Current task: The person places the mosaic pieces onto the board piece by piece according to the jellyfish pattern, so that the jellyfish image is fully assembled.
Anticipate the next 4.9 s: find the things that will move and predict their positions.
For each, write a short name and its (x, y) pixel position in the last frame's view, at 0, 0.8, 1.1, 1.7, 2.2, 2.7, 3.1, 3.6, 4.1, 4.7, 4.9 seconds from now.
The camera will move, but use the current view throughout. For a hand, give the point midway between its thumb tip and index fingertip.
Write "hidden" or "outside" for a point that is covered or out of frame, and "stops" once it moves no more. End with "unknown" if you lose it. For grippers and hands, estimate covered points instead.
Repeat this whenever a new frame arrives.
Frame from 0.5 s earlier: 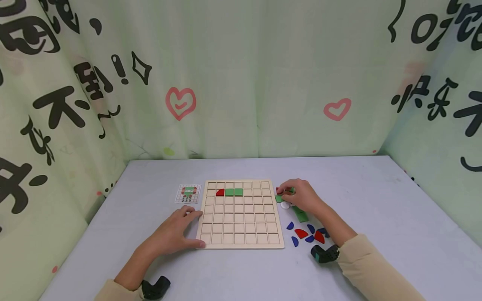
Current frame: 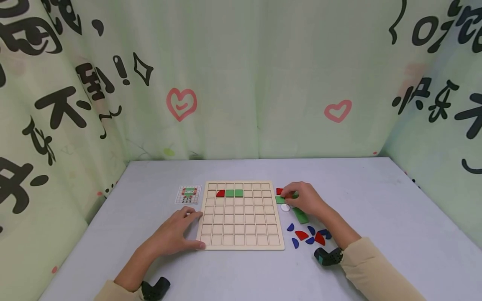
green square tile: (280, 200) (280, 199) (277, 197) (269, 197) (264, 196) (257, 195) (253, 195) (248, 194) stops
right hand: (288, 197) (286, 197) (284, 197) (277, 196) (271, 195) (265, 195) (261, 194) (256, 193) (256, 193) (275, 190) (281, 190)

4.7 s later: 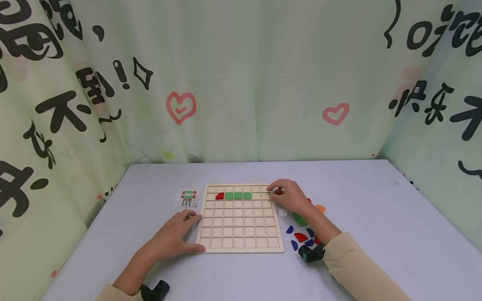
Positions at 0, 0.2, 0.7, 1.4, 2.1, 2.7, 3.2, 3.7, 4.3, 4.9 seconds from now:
red quarter-circle tile: (279, 192) (279, 192) (278, 192) (278, 194) (277, 193) (269, 197) (268, 197) (263, 197) (257, 195) (256, 196)
right hand: (274, 192) (280, 193) (284, 192) (282, 194) (280, 192) (272, 197) (273, 195) (269, 196) (265, 194) (263, 194)

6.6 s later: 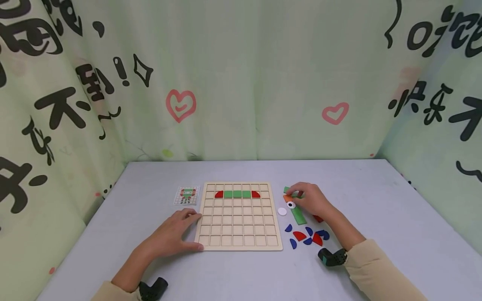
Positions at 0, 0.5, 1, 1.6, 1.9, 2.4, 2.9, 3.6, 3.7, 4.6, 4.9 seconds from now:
orange square tile: (288, 198) (288, 199) (287, 198) (279, 201) (275, 203) (270, 203) (264, 202) (255, 202) stops
right hand: (294, 196) (292, 197) (292, 197) (285, 200) (282, 202) (277, 203) (271, 203) (263, 201) (263, 201) (287, 198) (291, 203)

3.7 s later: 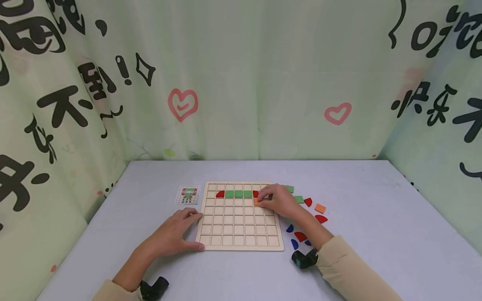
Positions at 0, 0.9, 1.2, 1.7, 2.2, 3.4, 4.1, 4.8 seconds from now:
white round eye piece: (289, 206) (289, 206) (288, 206) (288, 206) (281, 204) (264, 202) (256, 201) (247, 202)
right hand: (264, 202) (288, 198) (293, 204) (293, 205) (287, 203) (271, 202) (263, 202) (253, 202)

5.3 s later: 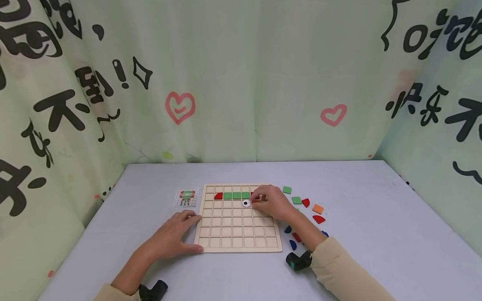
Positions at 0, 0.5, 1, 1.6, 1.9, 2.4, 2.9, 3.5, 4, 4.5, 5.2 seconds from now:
white round eye piece: (281, 212) (281, 212) (281, 212) (281, 209) (282, 208) (282, 208) (283, 208) (275, 206) (265, 205) (256, 203) (249, 201)
right hand: (257, 202) (271, 203) (282, 208) (284, 207) (286, 203) (287, 205) (285, 208) (280, 205) (270, 204) (262, 204) (255, 202)

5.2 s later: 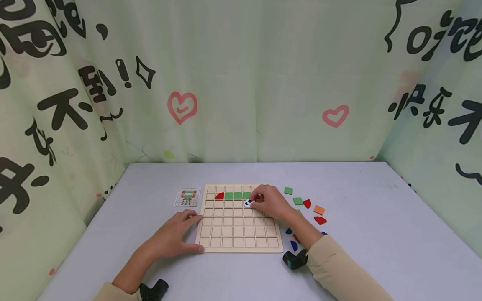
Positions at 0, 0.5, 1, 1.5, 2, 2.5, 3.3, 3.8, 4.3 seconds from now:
white round eye piece: (250, 201) (248, 200) (242, 200) (237, 199) (232, 203) stops
right hand: (256, 202) (254, 200) (248, 200) (243, 200) (239, 203) (235, 204) (243, 202) (259, 202) (276, 203)

